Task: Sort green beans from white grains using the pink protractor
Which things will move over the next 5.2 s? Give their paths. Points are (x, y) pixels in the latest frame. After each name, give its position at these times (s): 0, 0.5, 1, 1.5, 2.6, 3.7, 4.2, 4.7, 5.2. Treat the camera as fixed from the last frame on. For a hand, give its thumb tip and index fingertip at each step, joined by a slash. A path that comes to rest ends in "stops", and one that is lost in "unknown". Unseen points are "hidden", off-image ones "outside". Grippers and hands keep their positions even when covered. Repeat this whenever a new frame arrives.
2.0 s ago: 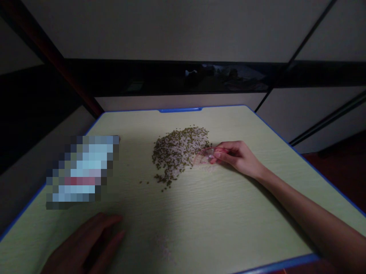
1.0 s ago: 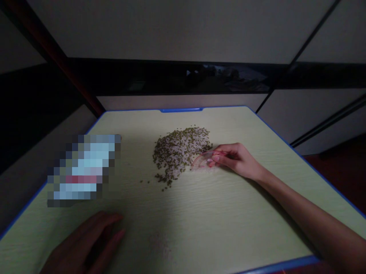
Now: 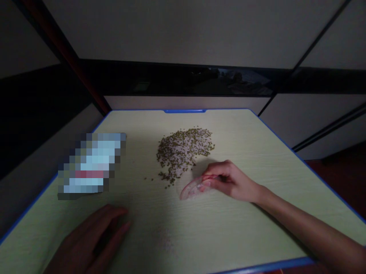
pink transparent protractor: (193, 189) (204, 170) (245, 167) (211, 200) (161, 203) (162, 223) (200, 220) (173, 236) (172, 254)
small batch of white grains: (194, 196) (206, 203) (206, 203) (192, 211) (172, 232) (174, 258) (174, 258) (175, 265) outside
left hand: (121, 231)/(123, 215) (126, 227)/(126, 214) (132, 224)/(131, 215) (132, 224)/(132, 215) (131, 221)/(125, 229) (130, 223)/(126, 231) stops
right hand: (202, 184)/(203, 193) (216, 168)/(217, 176) (250, 171)/(258, 174) (213, 199)/(221, 204) (166, 199)/(160, 195) (170, 223)/(165, 216) (204, 221)/(204, 215) (181, 234)/(173, 227) (180, 246)/(168, 236)

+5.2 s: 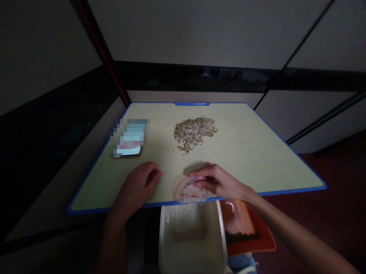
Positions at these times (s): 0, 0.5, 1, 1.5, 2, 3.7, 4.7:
pink transparent protractor: (189, 190) (203, 175) (185, 183) (184, 190) (180, 194) (195, 141) (172, 143)
right hand: (194, 185)/(185, 181) (207, 175)/(201, 171) (191, 181)/(184, 178) (189, 186)/(180, 183) (188, 190)/(180, 186) (205, 142)/(199, 144) (181, 152)/(172, 145)

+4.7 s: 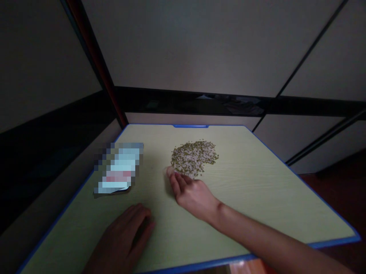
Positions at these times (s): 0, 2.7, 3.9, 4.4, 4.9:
pink transparent protractor: (170, 174) (193, 171) (189, 170) (183, 170) (171, 170)
small batch of green beans: hidden (195, 180) (197, 188) stops
right hand: (181, 184)/(170, 175) (196, 170)/(190, 168) (194, 171)/(188, 169) (191, 171)/(183, 168) (179, 170)/(172, 167)

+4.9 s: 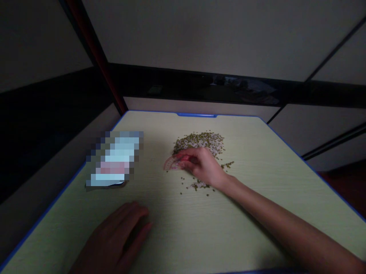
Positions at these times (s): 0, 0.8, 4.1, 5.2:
pink transparent protractor: (172, 164) (185, 185) (217, 152) (219, 177)
small batch of green beans: (200, 186) (200, 186) (208, 181) (213, 189)
left hand: (151, 227)/(149, 218) (152, 226)/(149, 216) (141, 223)/(139, 214) (142, 225)/(140, 213)
right hand: (181, 164)/(173, 160) (189, 181)/(183, 186) (223, 153)/(217, 150) (222, 177)/(216, 176)

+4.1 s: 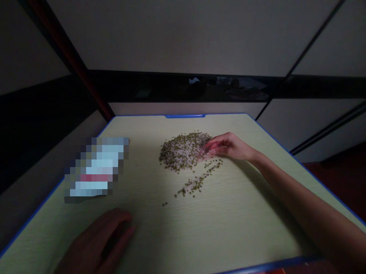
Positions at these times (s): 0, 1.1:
pink transparent protractor: (204, 153) (205, 178)
small batch of green beans: (196, 183) (201, 190)
right hand: (209, 153)/(204, 151) (207, 177)/(201, 177)

